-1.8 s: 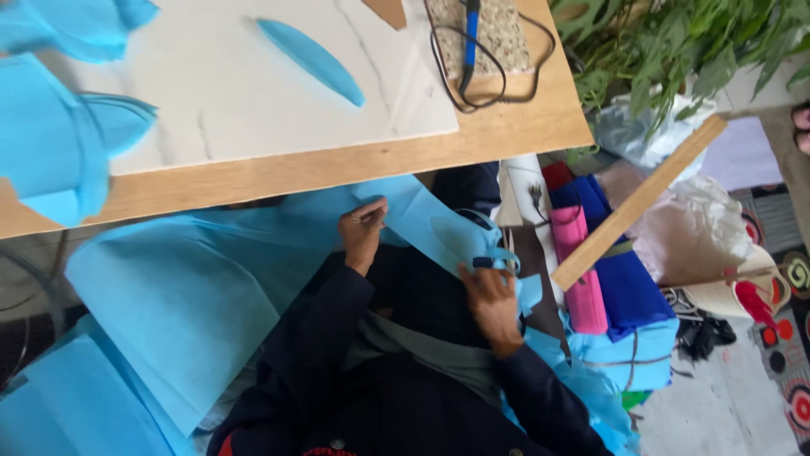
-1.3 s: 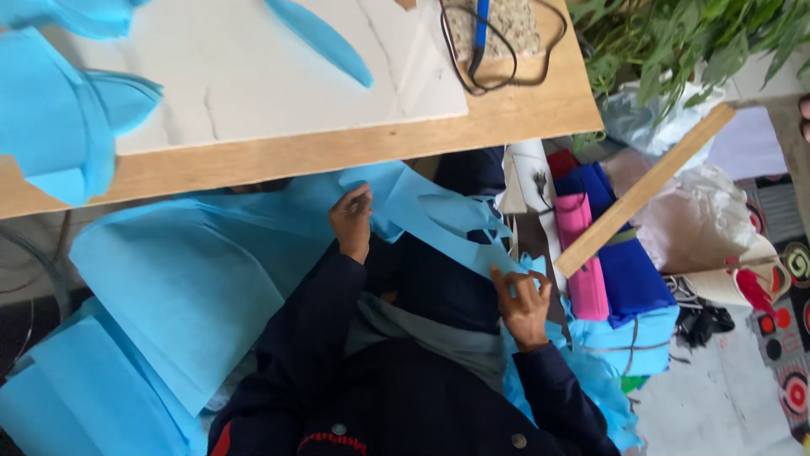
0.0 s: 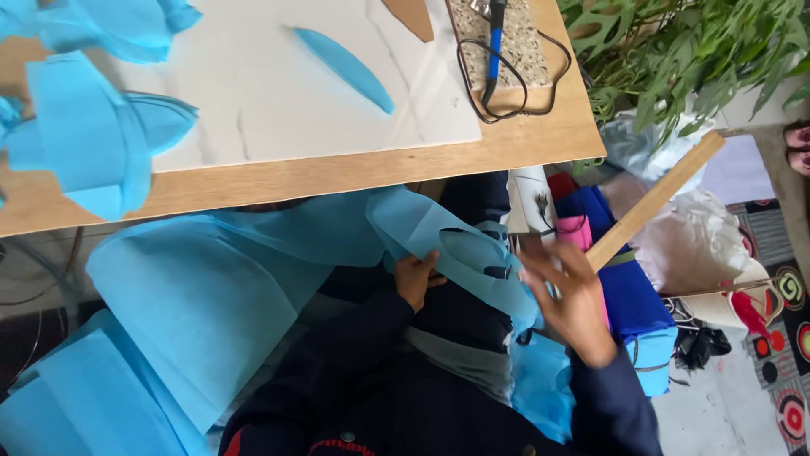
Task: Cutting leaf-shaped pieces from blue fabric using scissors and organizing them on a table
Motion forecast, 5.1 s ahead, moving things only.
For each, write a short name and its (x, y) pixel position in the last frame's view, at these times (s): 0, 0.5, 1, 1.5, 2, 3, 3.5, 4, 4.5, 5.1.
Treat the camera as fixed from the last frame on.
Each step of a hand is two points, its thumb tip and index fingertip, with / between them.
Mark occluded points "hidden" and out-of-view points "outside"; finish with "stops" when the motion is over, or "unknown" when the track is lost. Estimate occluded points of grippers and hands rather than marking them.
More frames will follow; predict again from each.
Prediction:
blue fabric sheet with cut-out holes: (342, 228) (338, 231) (354, 228) (358, 226) (358, 226) (357, 224) stops
leaf-shaped blue fabric piece: (346, 70) (344, 94) (508, 245) (458, 262) (446, 254) (450, 258) (447, 260) (448, 259) (445, 259) (447, 253)
right hand: (525, 271)/(519, 257) (358, 119)/(367, 107) (516, 273)/(527, 269) (464, 266)/(464, 254) (462, 269)/(467, 253) (466, 266)/(473, 254) (472, 271)/(474, 267) (490, 290)/(477, 284) (495, 298)/(483, 287) (468, 277)/(465, 270)

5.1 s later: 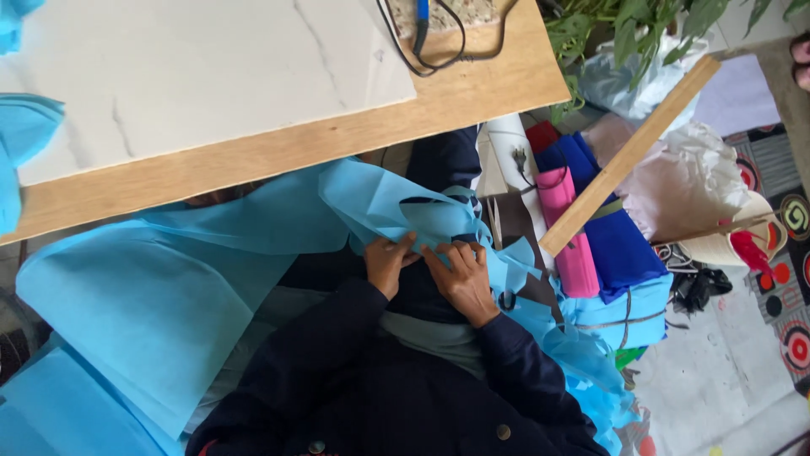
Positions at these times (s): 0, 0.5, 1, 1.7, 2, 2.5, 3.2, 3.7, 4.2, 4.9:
leaf-shaped blue fabric piece: (411, 232) (403, 231) (403, 229) (396, 223) (391, 221) (398, 212) (400, 220) (398, 222) (400, 228) (401, 231)
left hand: (416, 234)/(411, 235) (397, 233)/(391, 228) (397, 229)/(387, 246) (382, 211)/(384, 227) (369, 206)/(364, 206) (394, 215)/(369, 193) (414, 229)/(386, 210) (407, 230)/(379, 207) (408, 236)/(380, 215) (408, 239)/(379, 217)
right hand: (429, 259)/(425, 252) (430, 255)/(424, 254) (430, 256)/(424, 256) (415, 248)/(412, 248) (405, 242)/(403, 245) (421, 235)/(414, 234) (428, 243)/(424, 249) (443, 249)/(442, 254) (446, 258)/(446, 265) (465, 264)/(459, 266)

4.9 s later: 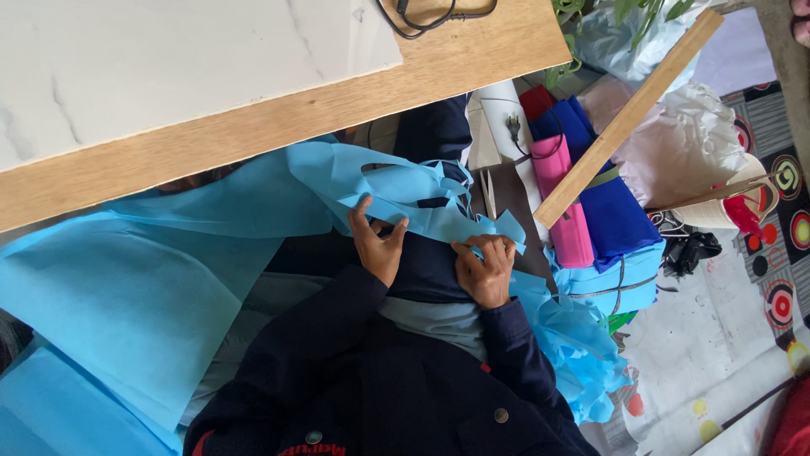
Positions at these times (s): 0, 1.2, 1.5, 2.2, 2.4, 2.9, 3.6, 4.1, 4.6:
left hand: (401, 220)/(369, 198) (380, 212)/(376, 199) (363, 202)/(361, 194) (360, 200)/(361, 195) (359, 201)/(359, 192) (386, 213)/(378, 209) (401, 222)/(384, 205) (404, 222)/(401, 216) (413, 226)/(398, 212)
right hand: (461, 245)/(454, 247) (420, 231)/(420, 238) stops

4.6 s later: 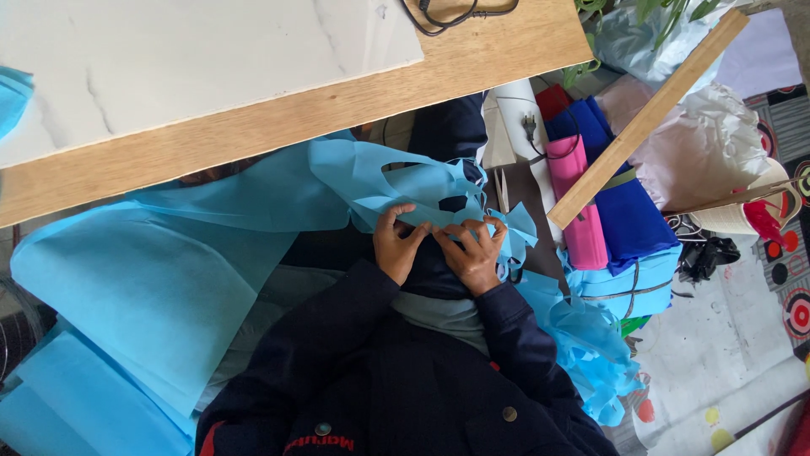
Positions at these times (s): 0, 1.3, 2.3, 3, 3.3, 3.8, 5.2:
blue fabric sheet with cut-out holes: (301, 187) (305, 187) (313, 185) (310, 184) (310, 183) (314, 183) (319, 184)
leaf-shaped blue fabric piece: (402, 208) (422, 177) (418, 184) (419, 185) (418, 184) (425, 180) (421, 193)
black-handled scissors: (501, 194) hidden (505, 258) (596, 331) (668, 305) (475, 303) (456, 248)
left hand: (427, 223)/(413, 209) (432, 185)/(417, 168) (429, 198)/(413, 181) (433, 198)/(417, 182) (433, 199)/(418, 182) (437, 192)/(419, 174) (441, 206)/(423, 187)
right hand: (438, 232)/(436, 236) (500, 192)/(491, 180) (499, 266)/(511, 263) (606, 365)/(629, 342) (641, 351)/(687, 326) (503, 314)/(467, 304) (457, 271)/(453, 249)

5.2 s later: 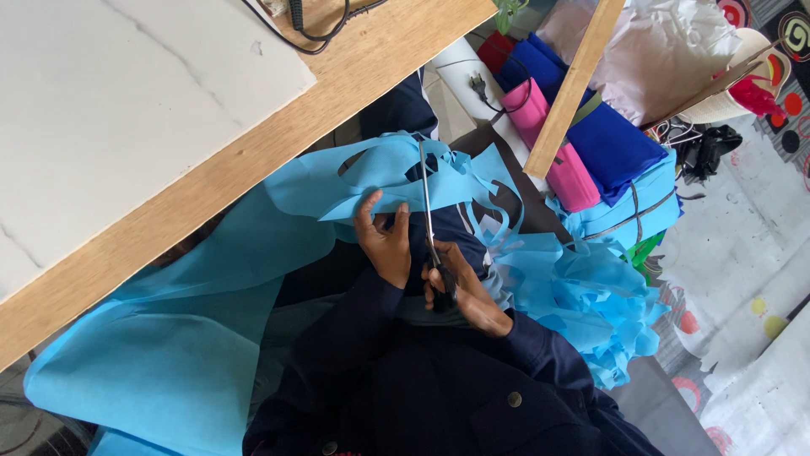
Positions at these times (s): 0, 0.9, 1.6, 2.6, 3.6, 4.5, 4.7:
blue fabric sheet with cut-out holes: (276, 228) (277, 229) (276, 230) (256, 239) (252, 242) stops
leaf-shaped blue fabric piece: (380, 201) (383, 202) (380, 200) (337, 205) stops
black-handled scissors: (432, 243) (430, 243) (427, 239) (426, 273) (419, 271) stops
left hand: (404, 207)/(380, 195) (402, 207)/(380, 195) (403, 207)/(378, 194) (372, 224)/(350, 189) (373, 230)/(342, 185) stops
right hand: (433, 271)/(426, 247) (428, 270)/(423, 243) (424, 278)/(421, 249) (446, 314)/(426, 272) stops

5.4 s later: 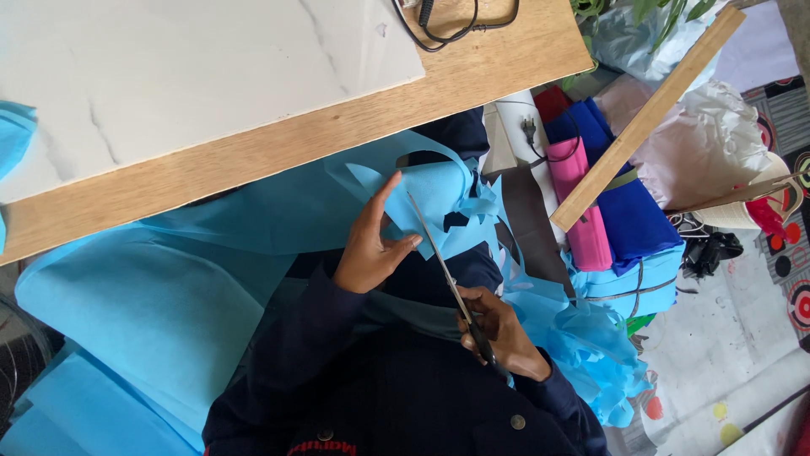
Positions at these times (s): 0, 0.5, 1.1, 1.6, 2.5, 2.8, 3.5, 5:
blue fabric sheet with cut-out holes: (301, 209) (304, 209) (302, 210) (293, 215) (285, 213) (286, 212) (296, 215) (286, 219)
leaf-shaped blue fabric piece: (390, 203) (401, 214) (399, 214) (387, 212) (384, 207) (382, 200) (396, 217) (392, 235)
black-handled scissors: (452, 284) (453, 281) (452, 283) (558, 319) outside outside stops
left hand: (419, 236)/(399, 176) (428, 249)/(404, 180) (426, 253)/(402, 182) (410, 236)/(383, 170) (412, 232)/(376, 163) (404, 222)/(365, 159) (406, 226)/(389, 176) (375, 226)/(367, 199)
right hand: (461, 339)/(453, 295) (461, 336)/(451, 292) (457, 337)/(453, 296) (581, 366)/(561, 323) (530, 28)/(532, 10) (530, 78)/(534, 74) (428, 245)/(428, 249) (418, 273)/(423, 280)

